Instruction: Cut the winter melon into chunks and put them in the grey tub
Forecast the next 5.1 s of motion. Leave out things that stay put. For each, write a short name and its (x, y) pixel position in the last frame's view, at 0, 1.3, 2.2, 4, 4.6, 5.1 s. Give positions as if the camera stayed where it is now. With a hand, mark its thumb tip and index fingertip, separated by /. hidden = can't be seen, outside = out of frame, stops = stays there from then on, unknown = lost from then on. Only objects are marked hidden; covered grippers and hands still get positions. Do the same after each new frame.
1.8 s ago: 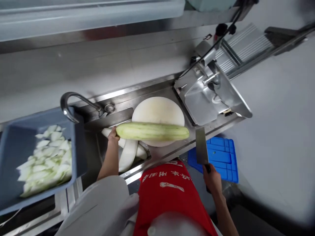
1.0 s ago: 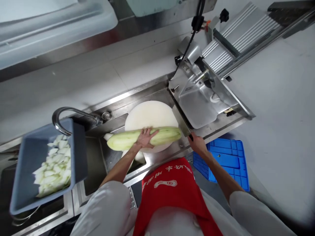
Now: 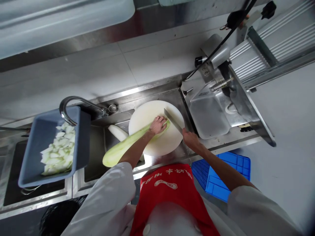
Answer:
long peeled green winter melon: (136, 142) (136, 142) (137, 142) (146, 128) (143, 140) (136, 146)
steel cleaver with black handle: (173, 121) (162, 115) (161, 114) hidden hidden (166, 117)
left hand: (167, 125)/(167, 121) (166, 124)/(165, 125) (162, 142)/(162, 124) (161, 134)/(145, 123) (154, 148)/(145, 131) (139, 158)/(142, 138)
right hand: (185, 135)/(184, 133) (175, 129)/(174, 127) (171, 126)/(172, 125) unknown

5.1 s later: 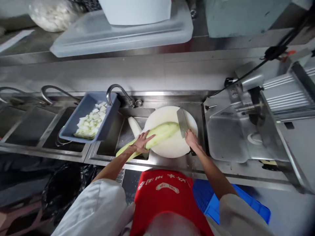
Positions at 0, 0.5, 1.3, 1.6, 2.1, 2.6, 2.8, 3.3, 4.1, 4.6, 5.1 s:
long peeled green winter melon: (147, 139) (148, 139) (146, 138) (144, 139) (143, 140) (143, 140) (143, 140) (142, 140) (144, 141) (150, 136) (155, 123)
steel cleaver with black handle: (183, 123) (182, 124) (176, 120) (175, 119) (175, 120) (176, 123) (173, 120) (175, 122) (174, 121) (190, 130) (187, 139)
bunch of large melon slices: hidden hidden hidden hidden hidden hidden (184, 127) (184, 127) (184, 127) (200, 138) (199, 143)
left hand: (146, 150)/(155, 134) (158, 143)/(161, 134) (176, 133)/(179, 130) (176, 133)/(178, 130) (176, 133)/(177, 130) (175, 132)/(176, 131) (175, 133)/(175, 131) (174, 133)/(175, 130) (160, 146)/(165, 130) (164, 127)/(159, 114) (177, 123)/(181, 117)
right hand: (187, 134)/(188, 134) (190, 141)/(188, 137) (185, 137)/(183, 135) (184, 136)/(182, 135) (182, 134)/(182, 134) (182, 135)/(182, 135) (179, 134)/(180, 134) (183, 137)/(182, 136) (180, 134)/(180, 135) (203, 149)/(206, 153) (202, 155)/(206, 163)

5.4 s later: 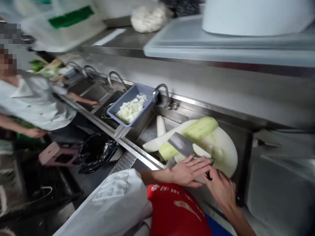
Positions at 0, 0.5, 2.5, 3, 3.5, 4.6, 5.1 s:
steel cleaver with black handle: (184, 146) (127, 118) hidden hidden (250, 191) (215, 160) (163, 145)
bunch of large melon slices: (201, 152) (138, 115) hidden hidden hidden hidden hidden
bunch of small melon pieces: (217, 152) (217, 152) (217, 152) (217, 152) (217, 152) (220, 154) (161, 133)
left hand: (203, 186)/(208, 168) (144, 131)/(143, 118) unknown
right hand: (204, 171)/(209, 175) (144, 122)/(142, 119) unknown

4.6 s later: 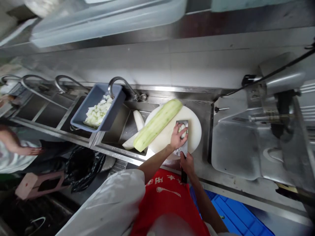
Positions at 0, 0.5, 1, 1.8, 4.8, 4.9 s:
long peeled green winter melon: (158, 124) (158, 124) (158, 124) (144, 126) (162, 143) (161, 142)
steel cleaver with black handle: (182, 137) (128, 140) (115, 129) (157, 130) (167, 124) (158, 121)
bunch of small melon pieces: (183, 130) (121, 129) (86, 118) hidden hidden hidden
left hand: (186, 134)/(187, 129) (126, 130)/(125, 125) (83, 111)/(82, 109) (134, 146)/(138, 133) (141, 115)/(142, 114) (141, 116)/(143, 115)
right hand: (180, 151)/(178, 153) (129, 152)/(133, 154) (114, 142)/(121, 145) (150, 149)/(154, 148) (173, 139)/(174, 139) (164, 135)/(166, 134)

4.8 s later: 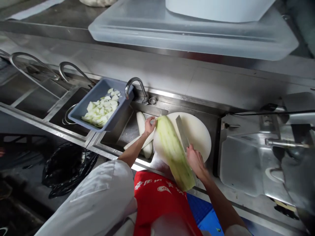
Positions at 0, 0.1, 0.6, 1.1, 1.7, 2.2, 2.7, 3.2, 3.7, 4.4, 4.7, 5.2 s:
steel cleaver with black handle: (183, 133) (173, 129) (166, 127) (165, 125) (166, 123) (164, 122) (166, 124) (166, 125) (166, 126) (175, 140) (170, 131) (183, 162)
left hand: (155, 120)/(155, 118) (155, 121)/(156, 120) (162, 123)/(164, 124) (162, 124)/(164, 124) (158, 101)/(159, 102) (160, 102)/(162, 103) (166, 105)/(166, 106) (157, 117)/(156, 112) (162, 130)/(158, 122) stops
right hand: (188, 150)/(189, 149) (180, 145)/(180, 143) (175, 144)/(174, 140) (173, 137)/(172, 137) (172, 137)/(173, 139) (172, 135)/(171, 134) (170, 136)/(172, 137) (170, 136)/(171, 138) (172, 137)/(173, 138) (180, 153)/(181, 156) (175, 146)/(176, 147) (194, 183)/(194, 185)

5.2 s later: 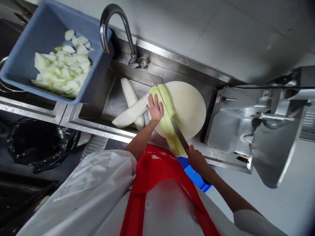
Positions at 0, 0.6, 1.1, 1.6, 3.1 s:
long peeled green winter melon: (169, 122) (170, 121) (167, 111) stops
steel cleaver with black handle: (180, 134) (180, 135) (176, 121) (172, 113) (174, 130)
left hand: (161, 102)/(157, 94) (165, 92)/(158, 85) (166, 80)/(159, 71) (169, 81)/(162, 73) (167, 81)/(160, 74)
right hand: (189, 151)/(189, 153) (191, 152)/(188, 153) (183, 137)/(182, 139) (176, 132)/(177, 133) (177, 149)/(177, 150)

